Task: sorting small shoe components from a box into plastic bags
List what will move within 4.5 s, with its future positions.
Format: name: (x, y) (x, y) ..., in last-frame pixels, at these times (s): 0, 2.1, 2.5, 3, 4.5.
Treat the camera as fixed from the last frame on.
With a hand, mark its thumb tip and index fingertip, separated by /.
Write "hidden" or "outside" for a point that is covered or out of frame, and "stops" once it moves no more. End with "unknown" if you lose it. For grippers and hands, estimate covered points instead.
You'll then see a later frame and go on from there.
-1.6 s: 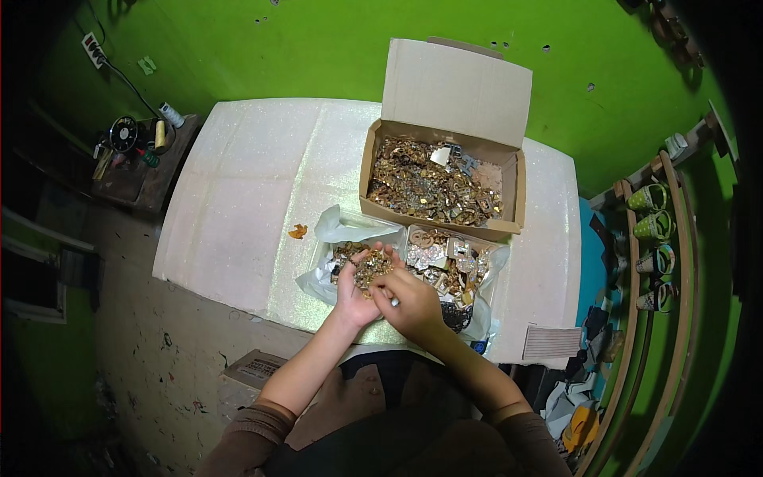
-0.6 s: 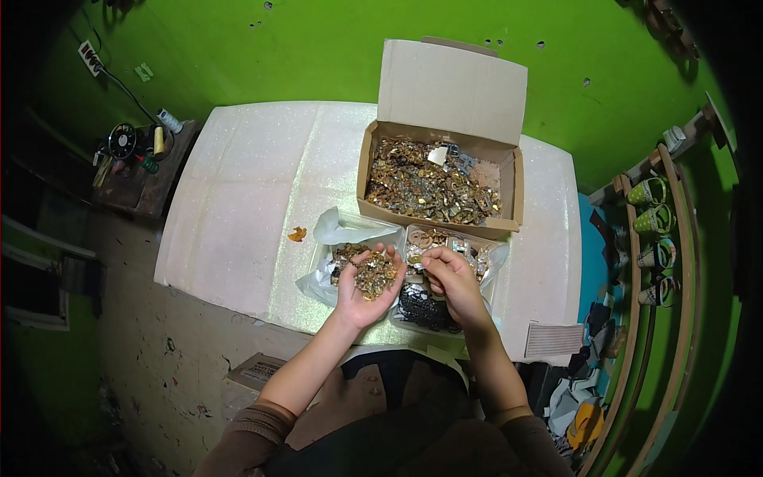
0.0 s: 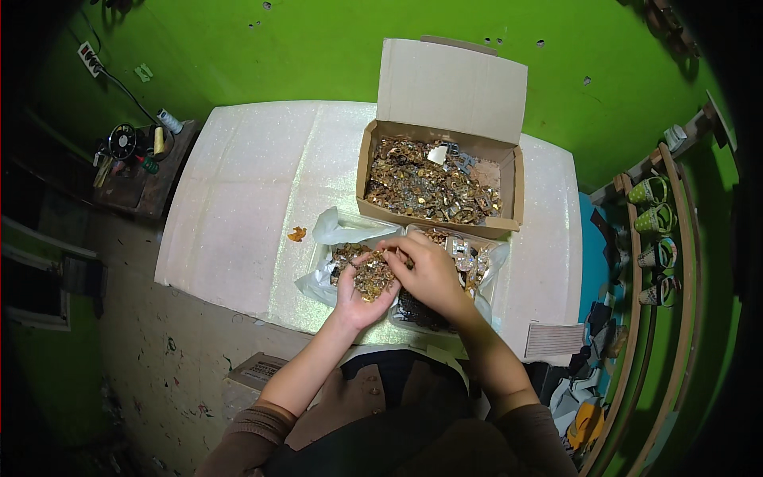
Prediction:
handful of small gold metal ornaments: (372, 275) (310, 271) (306, 270) (315, 270) (323, 271)
left hand: (367, 255)/(380, 249) (307, 250)/(319, 236) (303, 249)/(314, 235) (313, 249)/(326, 238) (329, 259)/(348, 245)
right hand: (389, 259)/(390, 251) (368, 270)/(367, 271) (364, 274)/(368, 270) (332, 284)/(336, 276) (354, 271)/(356, 260)

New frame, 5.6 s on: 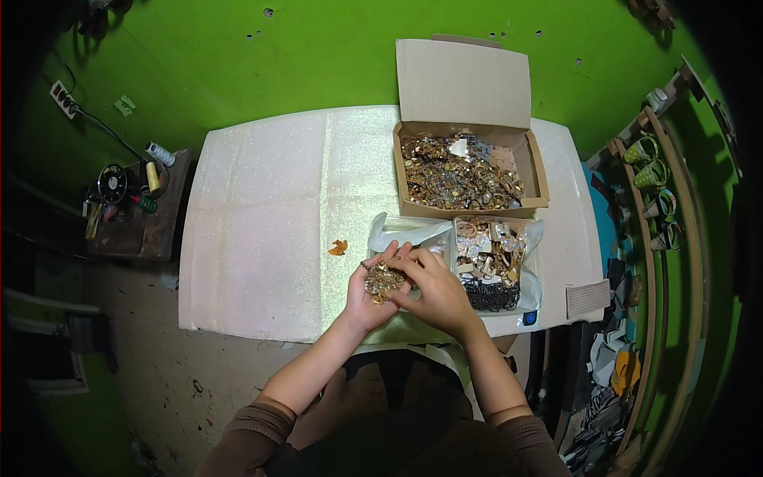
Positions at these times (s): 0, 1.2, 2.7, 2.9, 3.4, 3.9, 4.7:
handful of small gold metal ornaments: (381, 281) (379, 272) (380, 266) (383, 264) (380, 264) (382, 266) (366, 264)
left hand: (379, 257)/(395, 241) (373, 251)/(385, 237) (368, 249)/(382, 230) (370, 249)/(385, 230) (368, 249)/(382, 231) (368, 250)/(383, 233) (354, 247)/(366, 228)
right hand: (396, 290)/(398, 264) (426, 269)/(429, 260) (406, 286)/(408, 280) (387, 294)/(388, 287) (380, 291)/(385, 286) (392, 293)/(392, 293) (408, 207)/(410, 205)

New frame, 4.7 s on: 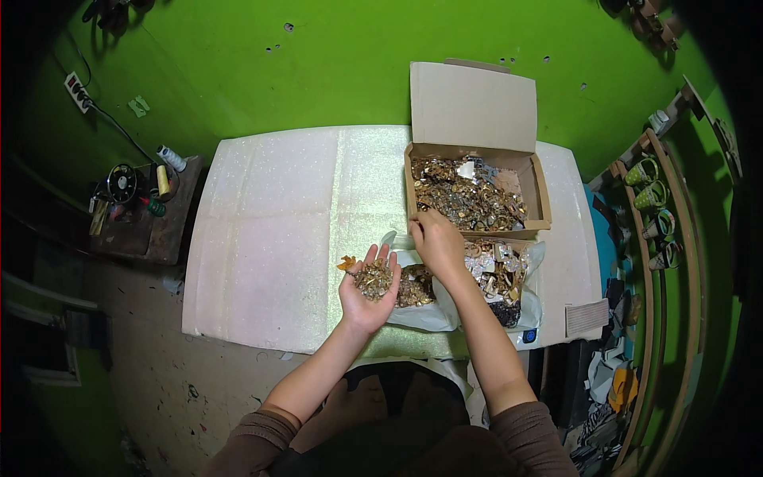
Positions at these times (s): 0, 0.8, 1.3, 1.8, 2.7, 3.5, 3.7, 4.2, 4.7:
handful of small gold metal ornaments: (373, 279) (393, 281) stops
left hand: (363, 263)/(375, 245) (387, 267)/(406, 252) (380, 266)/(397, 251) unknown
right hand: (416, 226)/(418, 224) (400, 297)/(401, 279) (425, 280)/(420, 274) (435, 289)/(432, 276) (395, 298)/(406, 273) (403, 295)/(411, 274) (408, 293)/(411, 278) (435, 280)/(423, 274) (435, 290)/(421, 281)

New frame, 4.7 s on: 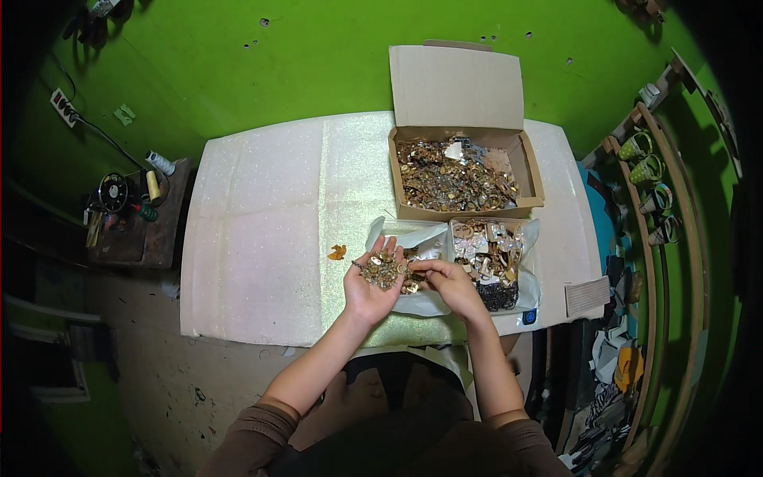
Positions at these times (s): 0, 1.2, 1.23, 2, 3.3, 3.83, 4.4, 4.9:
handful of small gold metal ornaments: (381, 270) (389, 270) (388, 270) (391, 273) (400, 274) (409, 279) hidden hidden
left hand: (369, 255)/(381, 237) (375, 257)/(391, 239) (375, 258)/(392, 239) (377, 258)/(396, 239) (382, 257)/(404, 242) (390, 255)/(415, 249) (374, 249)/(407, 240) (373, 249)/(408, 240)
right hand: (427, 275)/(412, 267) (406, 278)/(411, 254) (403, 280)/(409, 254) (402, 279)/(406, 259) (425, 266)/(420, 260) (430, 265)/(425, 259) (412, 284)/(413, 269) (413, 280)/(413, 269)

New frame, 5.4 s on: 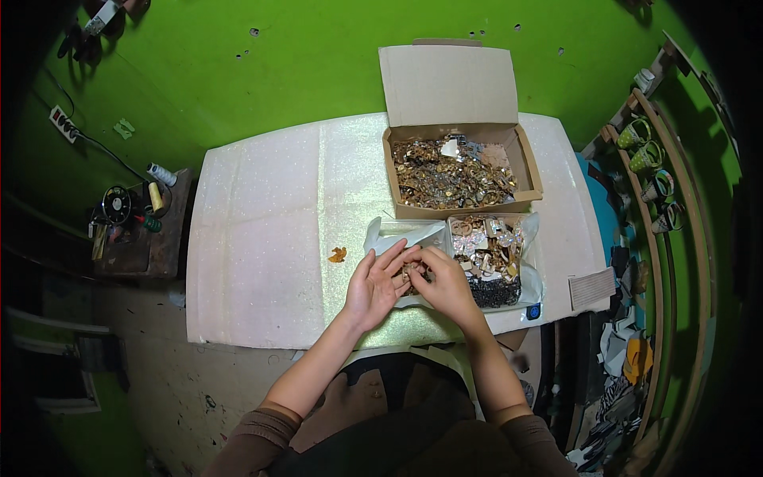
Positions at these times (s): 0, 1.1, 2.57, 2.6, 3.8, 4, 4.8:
left hand: (374, 249)/(407, 241) (366, 243)/(400, 233) (362, 245)/(387, 233) (364, 247)/(388, 236) (389, 247)/(405, 244) (410, 243)/(423, 237) (461, 180)/(452, 175)
right hand: (414, 271)/(411, 259) (408, 278)/(408, 269) (444, 263)/(443, 260) (443, 264)/(441, 260) (423, 265)/(424, 257) (443, 266)/(441, 251) (506, 174)/(495, 163)

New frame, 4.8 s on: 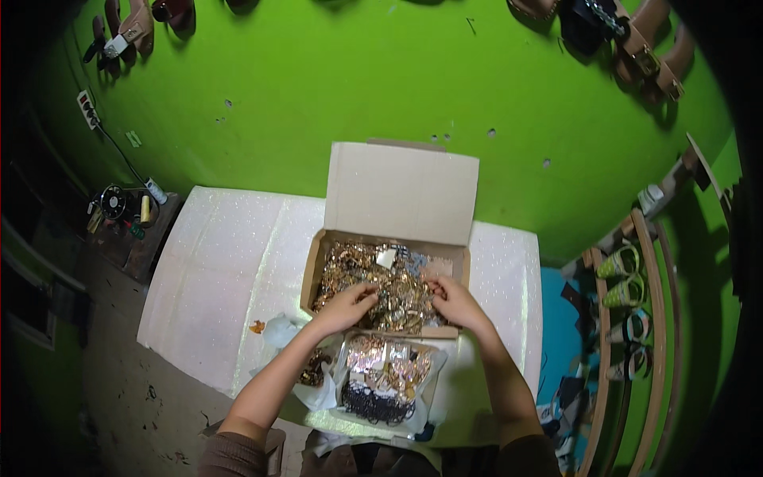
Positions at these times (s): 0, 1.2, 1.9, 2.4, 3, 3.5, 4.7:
blue-gray H-shaped buckle: (414, 262) (408, 260) (416, 264) (368, 285) (357, 290) (352, 293) (371, 286)
cream rectangular plate ornament: (385, 256) (385, 256) (385, 256) (385, 256) (382, 262) (386, 264) (362, 294)
left hand: (373, 297)/(373, 287) (386, 277)/(384, 261) (360, 263)/(375, 262) (354, 266)/(376, 262) (342, 272)/(360, 266) (337, 277)/(356, 270) (354, 271)/(367, 266)
right hand: (434, 297)/(428, 282) (412, 273)/(417, 268) (413, 267)/(415, 265) (391, 266)/(394, 264) (387, 264)/(399, 261) (390, 268)/(397, 262) (402, 286)/(398, 271)

